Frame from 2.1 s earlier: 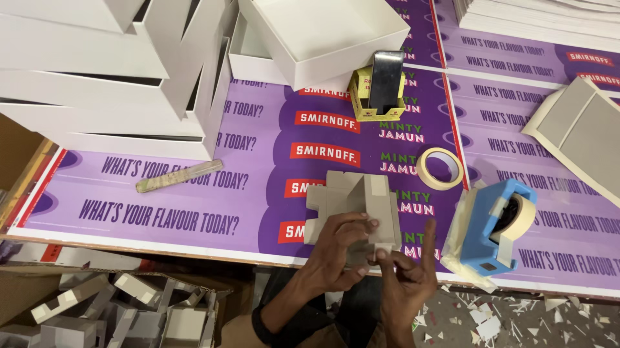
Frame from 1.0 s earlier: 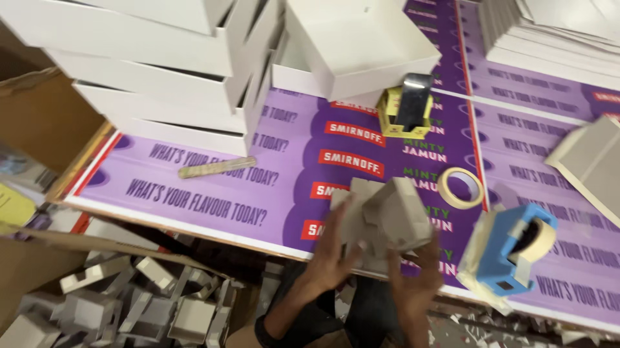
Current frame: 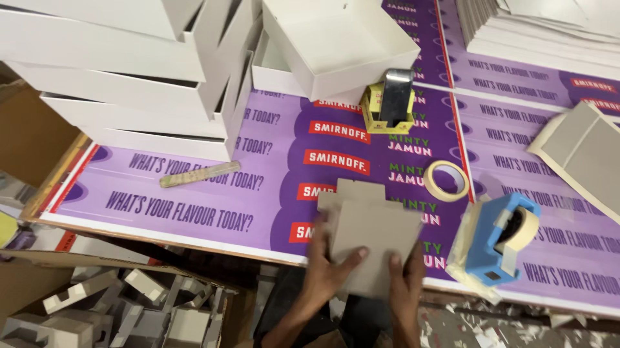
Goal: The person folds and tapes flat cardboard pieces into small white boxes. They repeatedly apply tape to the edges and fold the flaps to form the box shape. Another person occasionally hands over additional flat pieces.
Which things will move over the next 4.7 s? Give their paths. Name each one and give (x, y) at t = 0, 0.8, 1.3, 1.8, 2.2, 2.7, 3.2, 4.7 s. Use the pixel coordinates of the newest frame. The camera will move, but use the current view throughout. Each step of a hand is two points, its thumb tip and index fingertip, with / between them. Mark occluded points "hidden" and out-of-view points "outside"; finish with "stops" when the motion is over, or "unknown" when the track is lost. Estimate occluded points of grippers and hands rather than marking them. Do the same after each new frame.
grey cardboard box blank: (374, 246) (394, 293) (393, 225) (407, 205) (403, 190) (405, 183) (439, 168) (447, 178)
left hand: (360, 253)/(330, 217) (341, 265)/(356, 260) (391, 259)/(397, 231) (384, 246)/(391, 237) (387, 241)/(390, 229) (389, 244)/(391, 231) (389, 239)/(392, 233) (387, 235)/(391, 227)
right hand: (395, 258)/(409, 244) (401, 289)/(414, 269) (393, 249)/(391, 234) (387, 245)/(393, 239) (388, 246)/(399, 238) (390, 249)/(399, 243) (471, 269)/(491, 266) (495, 293)/(547, 293)

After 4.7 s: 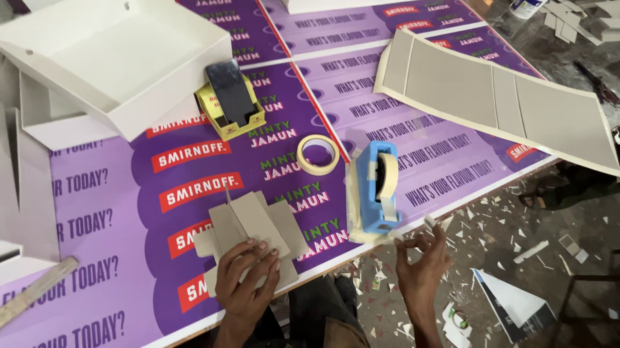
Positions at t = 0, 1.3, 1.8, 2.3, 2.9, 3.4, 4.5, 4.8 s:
grey cardboard box blank: (256, 228) (258, 237) (251, 248) (262, 240) (261, 238) (262, 236) (264, 227) (276, 308)
left hand: (277, 259)/(274, 251) (265, 267)/(269, 246) (245, 285)/(222, 277) (261, 282)/(247, 263) (272, 275)/(268, 270) (272, 279)/(270, 266) (286, 272)/(280, 258) (220, 282)/(192, 257)
right hand: (399, 243)/(433, 225) (284, 263)/(319, 214) (271, 286)/(294, 233) (278, 279)/(299, 229) (279, 276)/(304, 230) (303, 275)/(323, 232) (289, 271)/(299, 231) (329, 295)/(321, 263)

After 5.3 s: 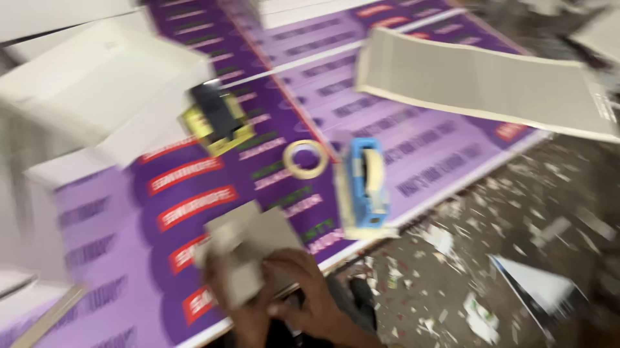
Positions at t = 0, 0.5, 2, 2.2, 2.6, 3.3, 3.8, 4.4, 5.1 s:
grey cardboard box blank: (238, 263) (249, 246) (237, 241) (238, 241) (238, 240) (240, 244) (243, 242) (246, 243) (234, 252)
left hand: (267, 264)/(232, 241) (262, 274)/(262, 260) (262, 266)/(260, 259) (262, 265)/(260, 258) (263, 265)/(263, 257) (262, 267)/(265, 253) (268, 287)/(261, 266) (248, 274)/(251, 251) (225, 291)/(197, 284)
right hand: (278, 304)/(283, 268) (276, 261)/(268, 258) (369, 228)/(374, 237) (390, 223)/(396, 211) (370, 196)/(391, 171) (349, 273)/(401, 245) (271, 264)/(294, 217) (278, 268)/(287, 228) (263, 285)/(283, 246)

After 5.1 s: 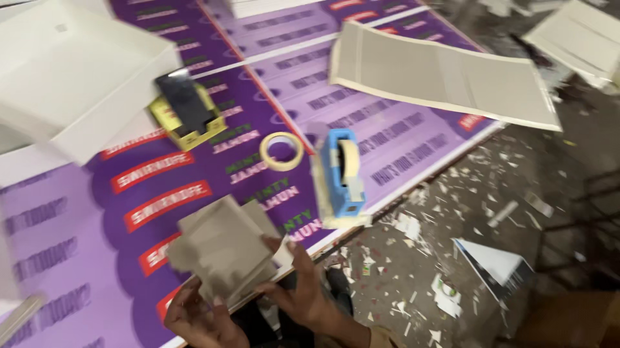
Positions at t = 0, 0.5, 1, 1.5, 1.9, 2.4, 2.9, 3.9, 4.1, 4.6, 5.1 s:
grey cardboard box blank: (225, 249) (209, 248) (219, 246) (228, 250) (215, 239) (223, 243) (233, 232) (239, 244) (264, 236) outside hidden
grey cardboard box blank: (218, 237) (218, 237) (218, 237) (218, 237) (218, 237) (218, 237) (218, 237) (218, 237) (218, 237) (218, 237) (245, 242)
left hand: (215, 291)/(186, 285) (247, 266)/(228, 248) (252, 267)/(235, 248) (267, 263)/(251, 243) (296, 258)/(282, 236) (288, 259)/(274, 237) (269, 262)/(254, 240) (257, 284)/(251, 252) (241, 284)/(221, 258) (205, 292)/(194, 270) (206, 298)/(197, 278)
right hand: (256, 282)/(276, 242) (245, 295)/(238, 269) (254, 272)/(255, 254) (266, 274)/(271, 265) (259, 282)/(261, 264) (283, 276)/(280, 236) (257, 268)/(273, 229) (258, 279)/(271, 232) (277, 236)/(283, 206) outside (265, 248)/(277, 219)

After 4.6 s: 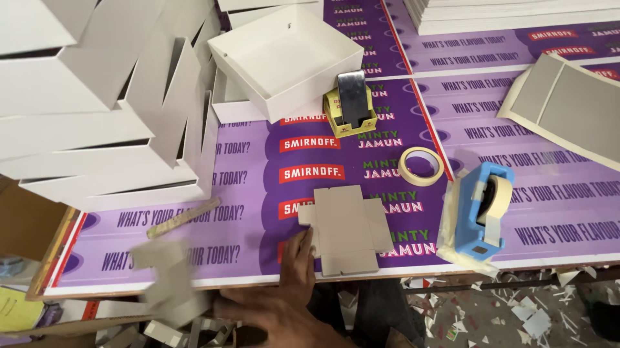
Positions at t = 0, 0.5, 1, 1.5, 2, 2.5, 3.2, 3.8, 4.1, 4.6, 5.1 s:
grey cardboard box blank: (345, 230) (347, 231) (352, 268) (321, 278) (350, 240) (359, 221) (343, 221) stops
left hand: (311, 250)/(309, 229) (310, 255)/(310, 236) (325, 254)/(331, 245) (287, 259)/(269, 232) (316, 216)/(326, 219) (363, 248)/(364, 232) (357, 250)/(357, 237) (356, 244)/(358, 232) (357, 248)/(358, 235) (358, 245)/(358, 233) (352, 248)/(355, 234)
right hand: (261, 312)/(271, 279) (369, 239)/(388, 220) (371, 272)/(373, 268) (343, 321)/(338, 305) (376, 261)/(367, 251) (372, 245)/(366, 242) (508, 255)/(506, 244) (478, 246)/(477, 251) (503, 261)/(526, 247) (489, 237)/(534, 226) (437, 281)/(486, 260)

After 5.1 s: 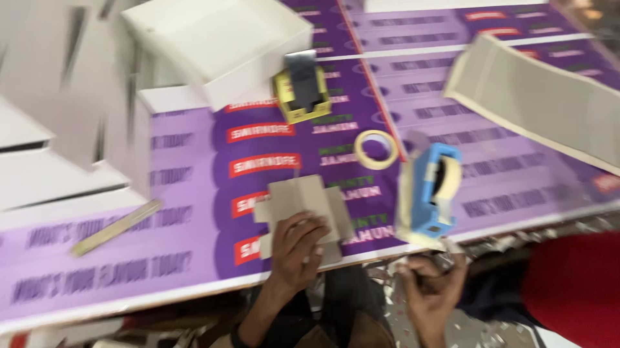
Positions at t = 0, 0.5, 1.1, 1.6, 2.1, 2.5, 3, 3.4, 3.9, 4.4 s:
grey cardboard box blank: (310, 211) (314, 213) (314, 212) (298, 219) (321, 213) (328, 215) (328, 213) (329, 211) (323, 213) (338, 263)
left hand: (320, 243)/(322, 229) (333, 261)/(330, 232) (329, 250)/(332, 227) (316, 245)/(306, 230) (304, 251)/(299, 227) (325, 251)/(322, 245) (323, 258)/(322, 245) (330, 262)/(336, 238) (331, 257)/(324, 247) (285, 256)/(293, 218)
right hand: (403, 266)/(446, 241) (336, 245)/(376, 212) (336, 247)/(361, 211) (320, 251)/(338, 211) (322, 253)/(327, 223) (329, 254)/(337, 225) (340, 254)/(375, 219) (336, 249)/(355, 218) (328, 257)/(371, 227) (376, 266)/(379, 241)

